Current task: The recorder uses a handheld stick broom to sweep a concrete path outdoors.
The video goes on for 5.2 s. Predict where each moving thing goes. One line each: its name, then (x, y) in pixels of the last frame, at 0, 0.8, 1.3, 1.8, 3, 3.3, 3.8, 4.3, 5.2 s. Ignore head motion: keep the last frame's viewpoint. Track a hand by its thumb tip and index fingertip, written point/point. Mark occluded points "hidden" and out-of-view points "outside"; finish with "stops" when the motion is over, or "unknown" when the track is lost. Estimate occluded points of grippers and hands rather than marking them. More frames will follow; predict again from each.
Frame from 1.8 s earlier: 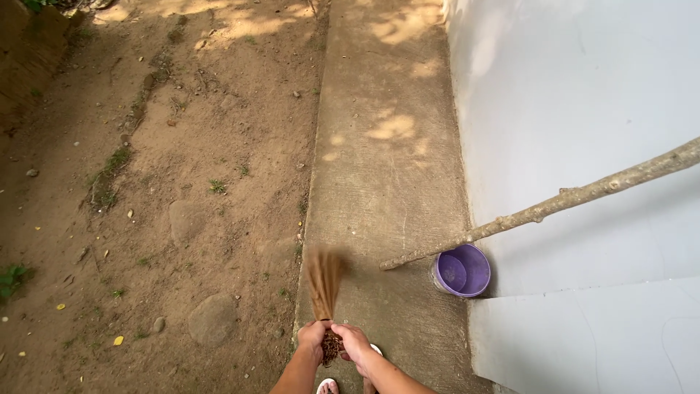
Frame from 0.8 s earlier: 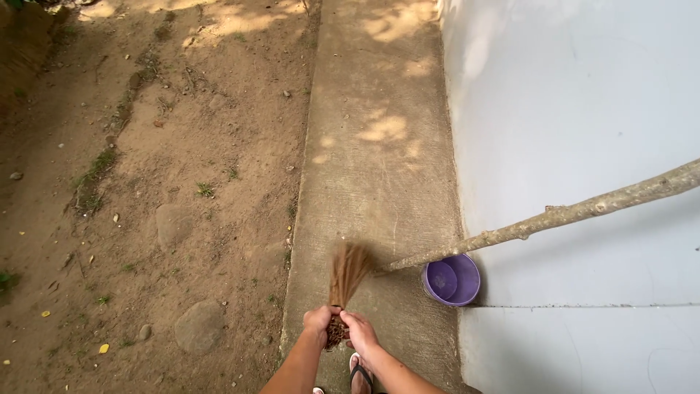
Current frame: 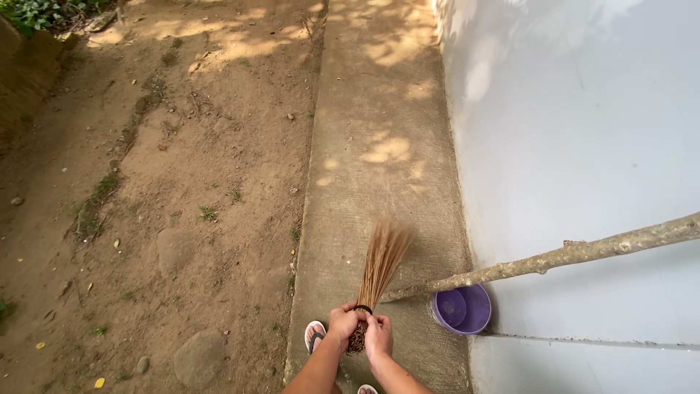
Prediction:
brown stick broom: (376, 279) (268, 254) (377, 223) (313, 219) (345, 207) (285, 190) (345, 171) (350, 195) (361, 180)
left hand: (364, 314)/(359, 303) (289, 275)/(280, 274) (369, 242)/(367, 238) (308, 236)/(307, 238) (337, 222)/(334, 223) (299, 210)/(291, 213) (348, 190)/(345, 190) (341, 211)/(341, 211) (355, 202)/(353, 199)
right hand: (370, 312)/(371, 320) (303, 278)/(299, 278) (373, 247)/(366, 249) (315, 235)/(313, 242) (344, 216)/(338, 224) (306, 202)/(307, 210) (357, 187)/(354, 193) (349, 200)/(343, 211) (356, 186)/(358, 194)

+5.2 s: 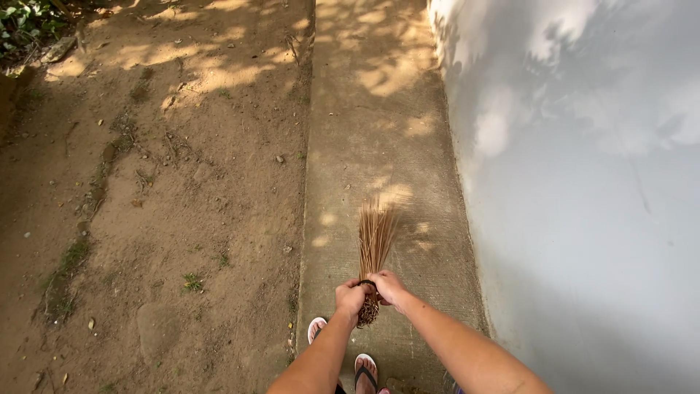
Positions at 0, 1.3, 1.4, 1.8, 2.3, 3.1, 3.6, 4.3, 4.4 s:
brown stick broom: (373, 259) (372, 248) (372, 249) (290, 254) (318, 221) (306, 238) (346, 229) (276, 242) (277, 237)
left hand: (368, 288)/(364, 281) (364, 274)/(363, 269) (362, 276)/(359, 271) (298, 275)/(290, 273) (321, 241)/(316, 240) (314, 254)/(309, 253) (347, 255)/(349, 251) (301, 262)/(291, 261) (301, 257)/(293, 257)
right hand: (369, 271)/(370, 277) (366, 263)/(368, 267) (366, 266)/(367, 269) (305, 278)/(302, 281) (322, 244)/(323, 244) (319, 250)/(316, 259) (353, 245)/(355, 249) (318, 259)/(312, 269) (320, 255)/(314, 266)

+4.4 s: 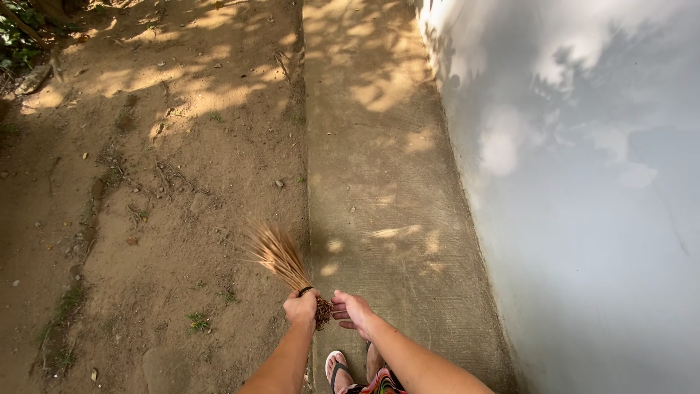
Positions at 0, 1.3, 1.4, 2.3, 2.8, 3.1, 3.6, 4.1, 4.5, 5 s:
brown stick broom: (291, 273) (330, 259) (349, 256) (316, 282) (390, 267) (381, 284) (314, 266) (397, 247) (368, 260) (319, 262)
left hand: (317, 293)/(308, 292) (349, 281)/(339, 279) (362, 281)/(355, 278) (339, 300)/(329, 298) (385, 294)/(381, 287) (374, 305)/(371, 303) (334, 289)/(322, 288) (394, 268)/(392, 263) (372, 281)/(369, 277) (339, 281)/(328, 279)
right hand: (338, 291)/(331, 301) (363, 280)/(355, 288) (371, 277)/(366, 283) (353, 299)/(347, 306) (389, 289)/(389, 291) (382, 300)/(379, 306) (353, 290)/(346, 296) (401, 268)/(399, 270) (382, 277)/(375, 284) (356, 279)/(350, 286)

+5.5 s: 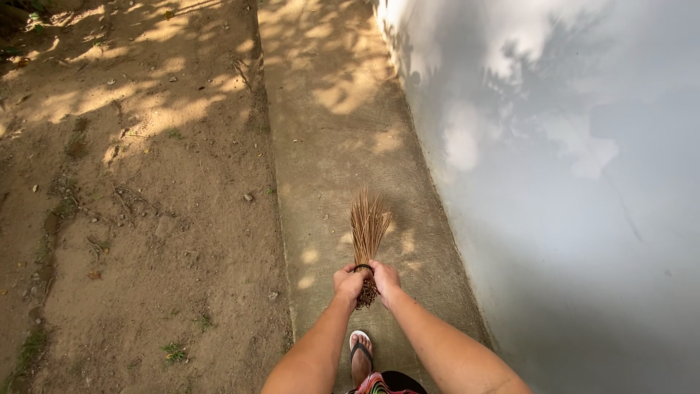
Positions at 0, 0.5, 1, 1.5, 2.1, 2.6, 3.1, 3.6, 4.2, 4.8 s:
brown stick broom: (366, 246) (289, 271) (328, 256) (345, 268) (298, 271) (361, 255) (321, 277) (339, 266) (330, 277) (332, 261)
left hand: (368, 271)/(361, 265) (304, 286)/(298, 286) (338, 279)/(332, 274) (342, 289)/(339, 285) (313, 284)/(313, 283) (364, 282)/(359, 269) (332, 293)/(329, 288) (346, 287)/(342, 278) (339, 298)/(336, 292) (340, 292)/(338, 281)
right hand: (372, 260)/(369, 266) (319, 282)/(314, 292) (346, 274)/(343, 279) (349, 282)/(344, 289) (328, 275)/(324, 283) (366, 270)/(365, 274) (345, 281)/(341, 289) (350, 281)/(345, 287) (346, 293)/(342, 298) (349, 282)/(352, 284)

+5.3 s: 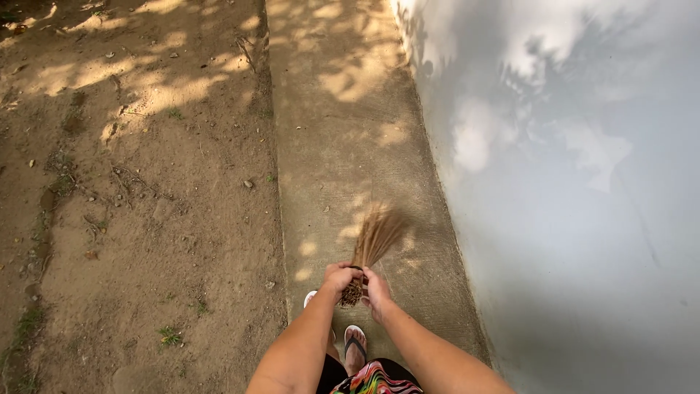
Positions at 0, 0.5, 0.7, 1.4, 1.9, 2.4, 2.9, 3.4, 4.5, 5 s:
brown stick broom: (367, 253) (290, 243) (340, 236) (283, 255) (316, 247) (374, 268) (293, 285) (328, 279) (307, 265) (352, 274)
left hand: (359, 273)/(356, 265) (315, 263)/(299, 258) (348, 265)/(333, 255) (305, 272)/(294, 268) (327, 270)/(316, 263) (362, 298)/(360, 286) (315, 306)/(300, 299) (334, 303)/(324, 294) (322, 286)/(310, 281) (344, 300)/(342, 291)
right hand: (370, 268)/(363, 272) (331, 262)/(325, 269) (352, 261)/(351, 262) (318, 271)/(313, 278) (332, 266)/(330, 269) (368, 285)/(370, 287) (324, 303)/(317, 310) (335, 298)/(334, 302) (326, 288)/(322, 289) (347, 296)/(356, 300)

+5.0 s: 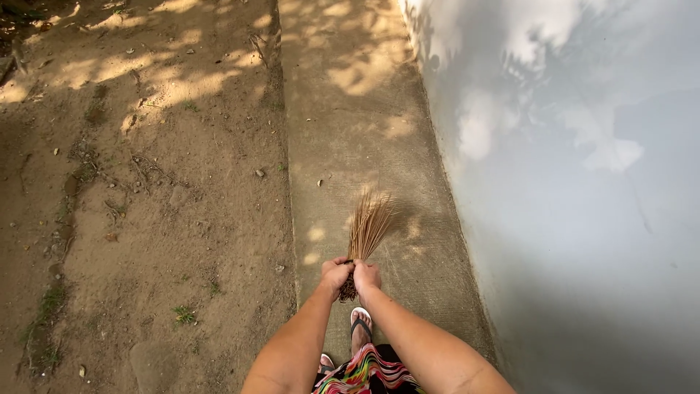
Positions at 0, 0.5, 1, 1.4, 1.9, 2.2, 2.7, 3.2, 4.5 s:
brown stick broom: (362, 242) (293, 249) (317, 241) (361, 246) (310, 238) (299, 249) (346, 246) (315, 256) (378, 217)
left hand: (355, 265)/(352, 259) (312, 263)/(304, 261) (332, 260)/(321, 256) (353, 267)/(350, 263) (322, 254)/(316, 253) (314, 264)/(305, 263) (348, 264)/(342, 258) (320, 272)/(315, 269) (368, 249)/(367, 237)
right hand: (358, 262)/(366, 267) (317, 258)/(313, 266) (336, 257)/(332, 266) (357, 263)/(363, 269) (327, 249)/(323, 256) (321, 258)/(316, 265) (348, 260)/(349, 266) (324, 272)/(320, 279) (365, 238)/(361, 239)

